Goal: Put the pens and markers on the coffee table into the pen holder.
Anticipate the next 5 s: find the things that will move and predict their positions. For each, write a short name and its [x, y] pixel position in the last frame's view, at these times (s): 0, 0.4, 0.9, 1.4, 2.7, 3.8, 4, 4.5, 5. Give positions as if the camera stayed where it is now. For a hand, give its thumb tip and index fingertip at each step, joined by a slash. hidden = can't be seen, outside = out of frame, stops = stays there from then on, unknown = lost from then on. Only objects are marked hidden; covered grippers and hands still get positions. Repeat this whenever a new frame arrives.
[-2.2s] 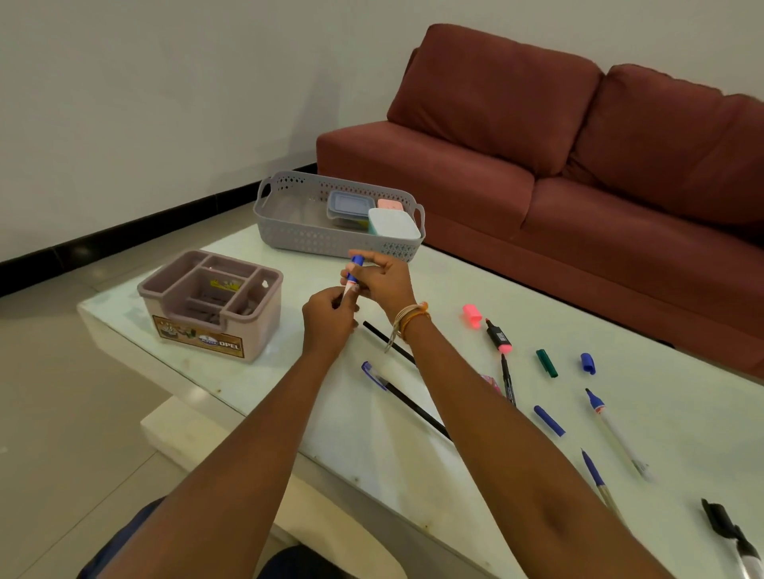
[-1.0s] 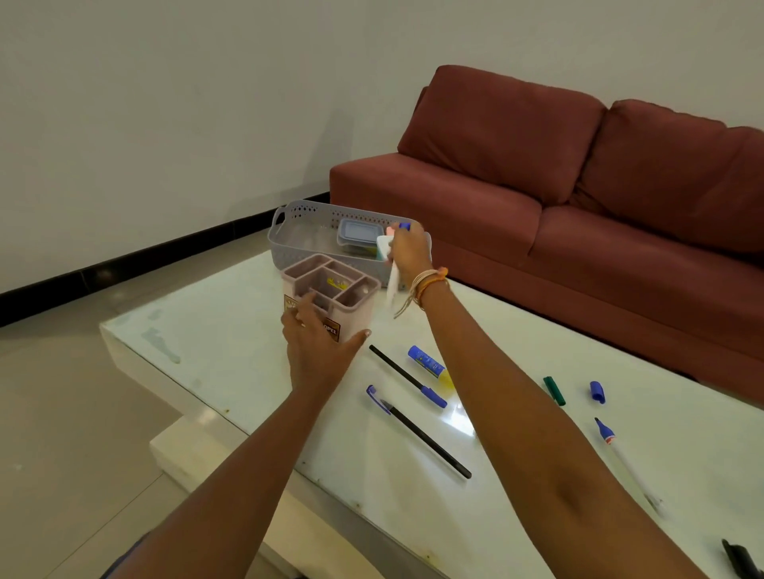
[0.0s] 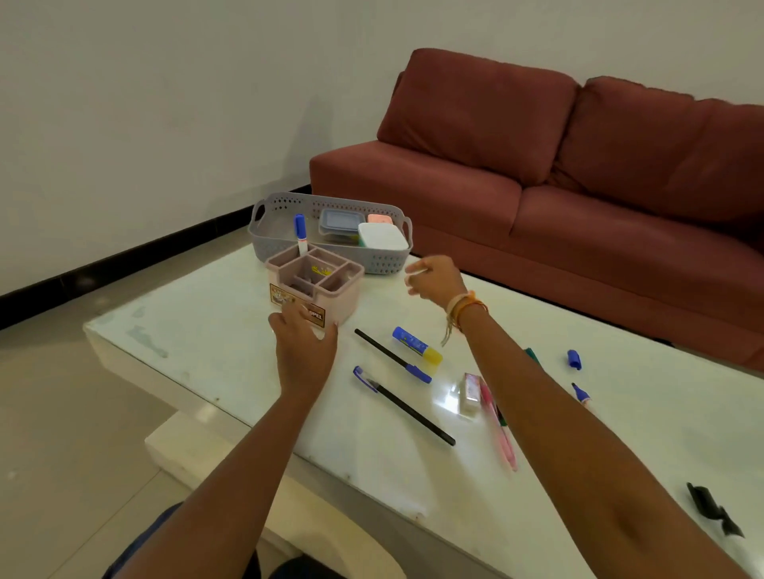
black pen with clear blue cap: [403, 406] [403, 406] [368, 367] [355, 202] [359, 246] stops
black pen with blue cap: [393, 356] [393, 356] [393, 356] [393, 356] [380, 349] [353, 265] [348, 251] stops
blue and yellow glue stick: [417, 345] [417, 345] [417, 345] [417, 345] [417, 345] [417, 345] [417, 345] [344, 309] [311, 269]
left hand: [333, 325]/[308, 317] [363, 374]/[364, 360] [341, 373]/[333, 339] [305, 334]/[295, 314] [314, 335]/[318, 338] [318, 334]/[318, 339] [331, 351]/[331, 348] [316, 345]/[300, 322] [324, 343]/[300, 318]
right hand: [412, 281]/[407, 277] [417, 328]/[420, 335] [372, 354]/[377, 361] [360, 191]/[358, 178] [363, 321]/[372, 321] [338, 236]/[334, 237] [342, 304]/[348, 313] [328, 287]/[335, 298] [317, 261]/[314, 248]

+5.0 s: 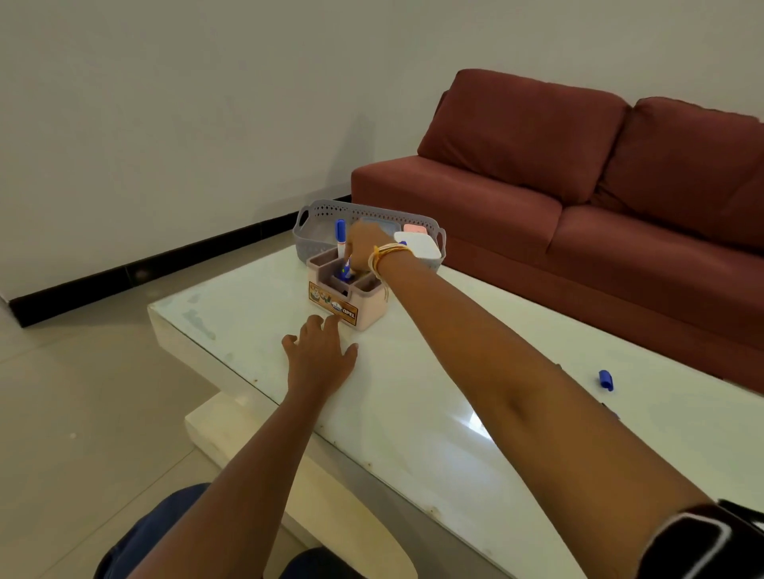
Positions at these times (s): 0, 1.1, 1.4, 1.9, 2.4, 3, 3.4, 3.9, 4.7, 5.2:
black and pink highlighter: hidden [510, 340] [503, 313] [409, 329] [401, 341] [390, 340] [384, 345] [378, 297] [336, 286] [336, 286]
pink highlighter cap: [491, 329] [491, 329] [489, 330] [397, 333] [370, 330] [376, 329] [374, 326] [379, 271] [334, 277] [334, 277]
left hand: [355, 340]/[334, 315] [432, 362]/[427, 351] [428, 355]/[420, 344] [378, 324]/[373, 319] [361, 326]/[359, 321] [369, 327]/[370, 316] [370, 326]/[372, 312] [335, 318]/[334, 306] [350, 326]/[336, 308] [423, 392]/[417, 373]
right hand: [354, 263]/[352, 251] [504, 343]/[523, 342] [492, 321]/[508, 320] [386, 332]/[396, 336] [398, 344]/[390, 340] [382, 349]/[387, 339] [377, 348]/[381, 339] [376, 284]/[380, 284] [365, 265]/[366, 266] [478, 379]/[493, 369]

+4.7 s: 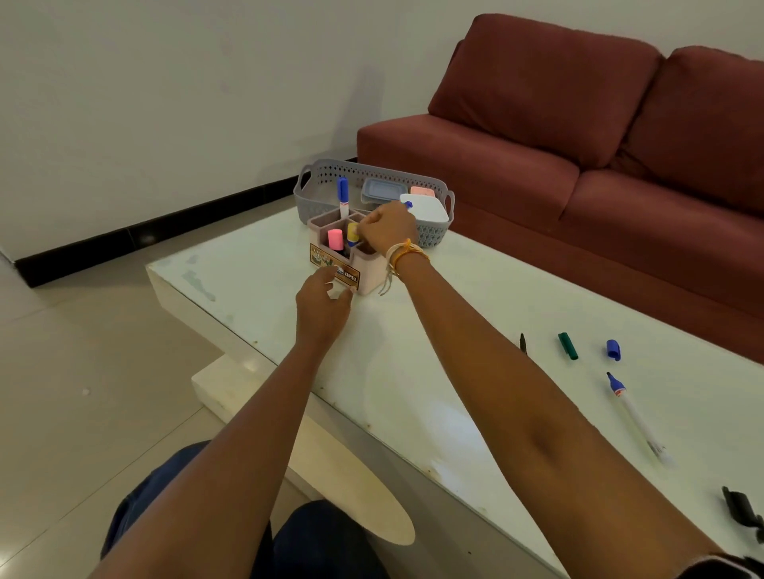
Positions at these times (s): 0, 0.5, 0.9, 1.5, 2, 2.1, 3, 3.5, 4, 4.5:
white eraser in sleeve: [497, 365] [497, 365] [469, 351] [367, 220] [348, 244] [344, 249] stops
thin black and green marker: [523, 344] [523, 344] [523, 344] [523, 344] [523, 344] [523, 344] [523, 344] [527, 346] [471, 319] [417, 309]
green marker cap: [568, 346] [568, 346] [568, 346] [568, 346] [568, 346] [568, 346] [568, 346] [568, 346] [568, 346] [483, 294]
left hand: [351, 290]/[337, 270] [423, 357]/[418, 337] [416, 354]/[412, 339] [352, 295]/[348, 286] [350, 292]/[348, 282] [351, 294]/[347, 283] [413, 366]/[429, 345] [421, 368]/[436, 353] [467, 325]/[477, 331] [411, 315]/[412, 309]
right hand: [367, 226]/[368, 227] [481, 345]/[497, 335] [460, 361]/[471, 341] [371, 219]/[362, 216] [353, 231]/[356, 216] [357, 230]/[361, 221] [530, 351]/[538, 357] [523, 336]/[540, 345] [527, 326]/[524, 328] [496, 298]/[491, 295]

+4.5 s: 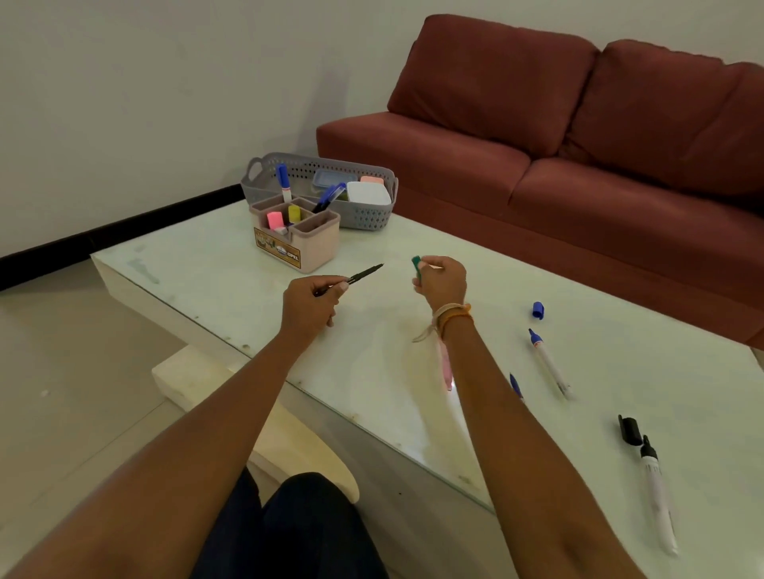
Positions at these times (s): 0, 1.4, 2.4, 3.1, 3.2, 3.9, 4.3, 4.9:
thin black and green marker: [351, 279] [345, 286] [322, 163] [336, 194] [337, 205] [332, 177] [331, 204] [306, 228]
green marker cap: [417, 266] [370, 276] [336, 145] [339, 165] [337, 177] [339, 151] [334, 193] [300, 224]
white marker with blue tip: [549, 363] [549, 363] [549, 363] [549, 363] [549, 363] [549, 363] [549, 363] [553, 325]
blue marker cap: [538, 310] [538, 310] [538, 310] [538, 310] [538, 310] [538, 310] [538, 310] [500, 298]
left hand: [343, 284]/[346, 280] [338, 288]/[339, 285] [313, 267]/[286, 253] [315, 264]/[285, 251] [315, 264]/[285, 251] [316, 264]/[285, 250] [316, 265]/[299, 260] [349, 308]/[363, 295]
right hand: [426, 267]/[422, 265] [373, 274]/[377, 270] [338, 149]/[343, 134] [344, 167]/[339, 157] [343, 176]/[337, 168] [349, 154]/[342, 140] [353, 201]/[342, 183] [504, 314]/[540, 311]

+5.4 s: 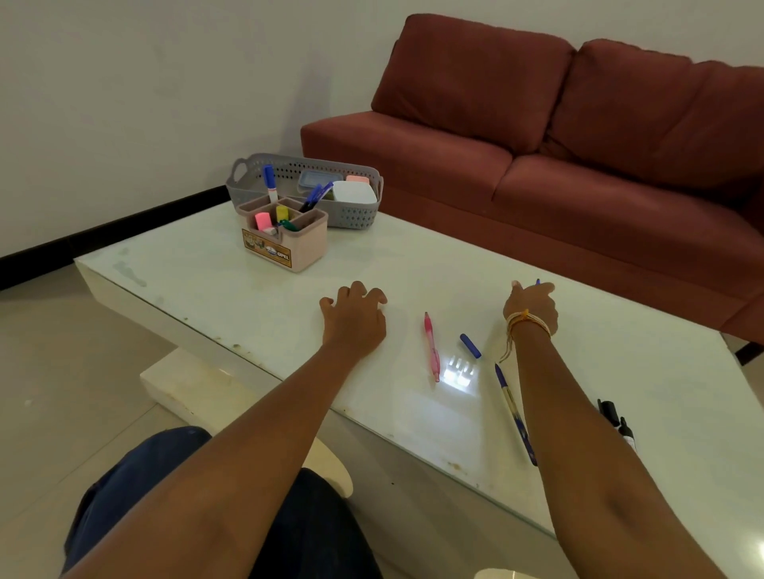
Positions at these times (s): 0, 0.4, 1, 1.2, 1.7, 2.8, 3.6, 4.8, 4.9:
white marker with blue tip: [537, 285] [437, 269] [321, 278] [317, 288] [328, 288] [266, 170] [272, 192] stops
blue marker cap: [451, 282] [427, 275] [302, 269] [299, 267] [318, 276] hidden [270, 177] stops
slim blue pen cap: [470, 346] [470, 346] [470, 346] [470, 346] [470, 346] hidden hidden [481, 334] [503, 345]
pink pen: [432, 346] [432, 346] [432, 346] [432, 346] [432, 346] [432, 346] [432, 346] [425, 328] [426, 330]
left hand: [373, 307]/[379, 297] [354, 281]/[356, 279] [292, 265]/[299, 263] [289, 264]/[294, 261] [307, 267]/[312, 261] [289, 262]/[258, 239] [380, 312]/[370, 300] [423, 337]/[409, 339] [428, 338]/[410, 340]
right hand: [519, 286]/[539, 295] [430, 272]/[441, 278] [323, 287]/[328, 269] [319, 293]/[320, 273] [327, 294]/[327, 282] [260, 189]/[266, 188] [423, 294]/[419, 293] [477, 324]/[468, 322] [494, 336]/[490, 340]

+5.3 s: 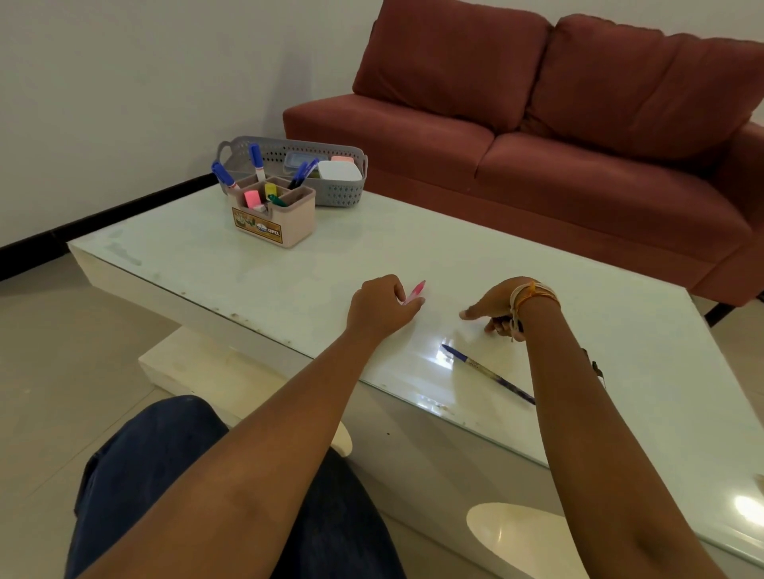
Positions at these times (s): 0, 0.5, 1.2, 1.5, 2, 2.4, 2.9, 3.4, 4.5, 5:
blue and beige pen: [489, 374] [471, 359] [317, 249] [324, 248] [320, 251] [305, 234] [279, 138] [258, 159] stops
slim blue pen cap: [503, 321] [441, 283] [366, 237] [355, 233] [342, 234] [323, 208] [278, 109] [251, 142] stops
pink pen: [414, 293] [412, 289] [415, 286] [415, 286] [415, 286] [415, 286] [415, 286] [415, 286] [353, 258] [290, 158]
left hand: [419, 298]/[398, 302] [416, 293]/[399, 298] [307, 256]/[316, 265] [303, 258]/[312, 265] [304, 260]/[313, 270] [295, 248]/[302, 255] [290, 254]/[261, 217] [287, 248]/[267, 227] [357, 260]/[350, 260] [301, 256]/[264, 229]
right hand: [462, 329]/[488, 329] [450, 346]/[468, 330] [365, 232]/[358, 223] [366, 229]/[367, 226] [355, 228]/[353, 225] [315, 218]/[313, 213] [279, 135]/[293, 129] [299, 151]/[310, 150] [361, 245]/[363, 247] [295, 144]/[296, 142]

